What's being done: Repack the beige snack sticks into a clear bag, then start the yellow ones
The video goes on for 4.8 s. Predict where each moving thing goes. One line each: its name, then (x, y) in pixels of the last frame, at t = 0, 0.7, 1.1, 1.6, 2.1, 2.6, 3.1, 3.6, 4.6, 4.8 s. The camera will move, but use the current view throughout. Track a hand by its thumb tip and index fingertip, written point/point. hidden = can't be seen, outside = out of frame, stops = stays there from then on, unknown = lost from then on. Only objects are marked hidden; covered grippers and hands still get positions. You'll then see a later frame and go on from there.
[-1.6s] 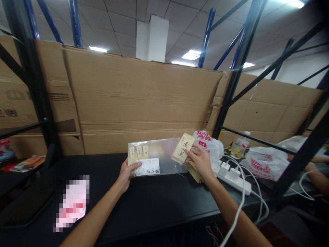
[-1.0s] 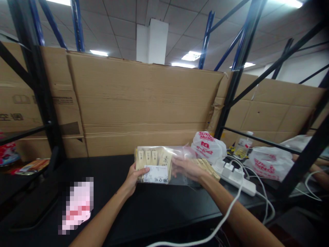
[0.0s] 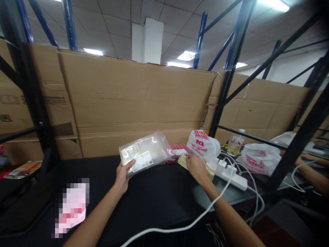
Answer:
clear labeled bag for beige snack sticks: (144, 152) (156, 162) (156, 164) (157, 166) (147, 154) (152, 158) (155, 163) (147, 154) (156, 163) (152, 157)
beige snack packet: (184, 162) (171, 162) (169, 164) (158, 160) hidden hidden hidden hidden hidden hidden
beige snack packet: hidden hidden hidden hidden (190, 166) (186, 152) (156, 158) hidden hidden hidden
beige snack packet: hidden hidden hidden hidden hidden hidden hidden (195, 166) (162, 161) (159, 156)
left hand: (136, 161)/(132, 158) (144, 167)/(140, 160) (145, 168)/(142, 160) (146, 169)/(143, 163) (138, 162)/(134, 158) (141, 165)/(138, 160) (145, 168)/(141, 161) (137, 162)/(134, 159) (144, 167)/(141, 162) (141, 164)/(138, 160)
right hand: (187, 157)/(187, 159) (182, 152)/(177, 152) (175, 161)/(175, 159) (170, 157)/(167, 163) (190, 162)/(194, 165) (189, 151)/(192, 146) (184, 151)/(171, 160) (191, 155)/(193, 159) (185, 153)/(177, 155) (191, 151)/(187, 155)

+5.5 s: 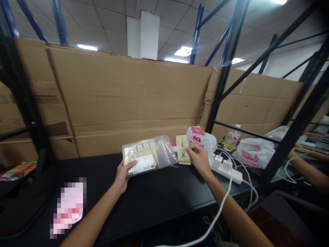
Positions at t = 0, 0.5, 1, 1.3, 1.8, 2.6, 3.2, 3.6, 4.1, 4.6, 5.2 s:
clear labeled bag for beige snack sticks: (149, 155) (149, 156) (145, 156) (149, 157) (148, 158) (150, 159) (148, 154) (151, 157) (151, 154) (150, 154) (156, 154)
beige snack packet: (183, 150) (161, 159) (157, 155) (160, 158) hidden hidden hidden hidden hidden hidden hidden
beige snack packet: hidden hidden (190, 158) (180, 153) (160, 155) (163, 157) hidden hidden hidden hidden hidden
beige snack packet: hidden hidden hidden hidden hidden (183, 152) (165, 151) (166, 155) hidden hidden hidden
beige snack packet: hidden hidden hidden hidden hidden hidden (197, 158) (186, 151) (171, 148) (171, 146) (169, 138)
right hand: (186, 149)/(189, 152) (185, 147)/(177, 149) (193, 160)/(191, 159) (184, 151)/(185, 152) (182, 146)/(174, 150) (186, 153)/(189, 155) (194, 156)/(196, 155) (189, 152)/(191, 149) (175, 154)/(172, 148) (173, 155)/(170, 144) (177, 151)/(171, 146)

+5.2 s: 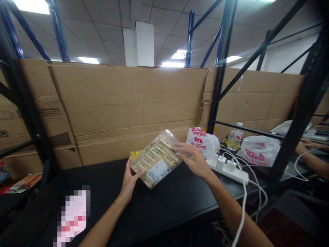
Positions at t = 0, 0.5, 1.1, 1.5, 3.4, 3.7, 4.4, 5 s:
clear labeled bag for beige snack sticks: (157, 159) (165, 165) stops
beige snack packet: (169, 142) (165, 148) (165, 150) (163, 151) (164, 149) stops
left hand: (143, 168)/(133, 157) (150, 160)/(148, 146) (151, 156)/(149, 142) (145, 152)/(148, 141) unknown
right hand: (176, 154)/(170, 150) (184, 148)/(189, 141) (181, 152)/(181, 145) (175, 151)/(172, 154) (180, 150)/(178, 139) (184, 150)/(185, 136) (192, 154)/(189, 148) (168, 149)/(167, 147)

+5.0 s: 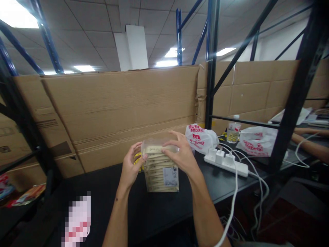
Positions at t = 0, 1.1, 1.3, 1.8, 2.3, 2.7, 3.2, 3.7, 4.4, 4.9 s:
clear labeled bag for beige snack sticks: (161, 167) (160, 167) (160, 168) (160, 169) (160, 167) (158, 164) (159, 156) (160, 153) (163, 154) (152, 150)
beige snack packet: (157, 150) (158, 149) (157, 150) (158, 150) (158, 150) (156, 151) (156, 151) (158, 152) (158, 152) (149, 134)
left hand: (146, 156)/(142, 144) (147, 149)/(146, 141) (148, 151)/(149, 145) (149, 150)/(150, 151) (147, 153)/(154, 150) (150, 148)/(151, 149) (150, 151)/(153, 148) (151, 152)/(154, 150) (153, 151)/(152, 151) (135, 132)/(134, 134)
right hand: (162, 150)/(162, 147) (169, 148)/(168, 144) (168, 149)/(164, 140) (170, 151)/(166, 149) (169, 149)/(164, 152) (166, 151)/(160, 148) (164, 148)/(161, 147) (164, 146)/(163, 146) (164, 147)/(164, 149) (154, 138)/(156, 135)

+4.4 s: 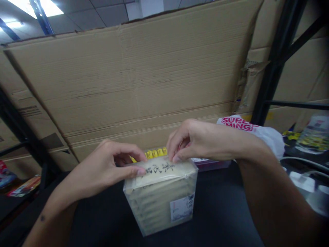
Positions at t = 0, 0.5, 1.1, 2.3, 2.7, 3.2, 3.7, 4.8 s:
clear labeled bag for beige snack sticks: hidden (132, 177) (114, 164) (100, 175) stops
beige snack packet: (159, 171) (148, 131) hidden hidden hidden hidden hidden hidden
clear labeled bag for yellow snack sticks: (153, 155) (153, 155) (153, 155) (153, 155) (156, 167) (154, 179) (153, 181) (158, 177)
bunch of yellow snack packets: (153, 154) (153, 154) (153, 154) (153, 154) (156, 165) (151, 180) (148, 182) (153, 180)
left hand: (148, 171)/(149, 167) (116, 131)/(118, 131) (126, 165)/(121, 159) (133, 179)/(134, 165) (127, 180)/(127, 167) (129, 170)/(129, 164) (124, 172)/(130, 169) (127, 172)/(135, 169)
right hand: (172, 164)/(172, 166) (155, 140)/(161, 133) (181, 176)/(176, 172) (180, 184)/(187, 189) (180, 166)/(175, 167) (181, 174)/(176, 162) (183, 174)/(180, 169) (192, 175)/(187, 165)

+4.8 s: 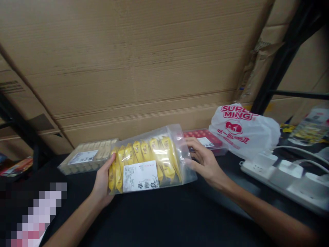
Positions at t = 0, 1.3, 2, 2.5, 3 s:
clear labeled bag for yellow snack sticks: (150, 161) (150, 169) (155, 196) (141, 170) (122, 172)
bunch of yellow snack packets: (145, 163) (145, 169) (153, 195) (142, 170) (151, 178)
left hand: (119, 156)/(127, 154) (120, 157)/(128, 157) (126, 162)/(129, 162) (126, 148)/(121, 136) (115, 140)/(113, 128)
right hand: (184, 160)/(180, 150) (186, 174)/(177, 142) (190, 146)/(198, 151) (183, 153)/(174, 162) (177, 162)/(174, 165)

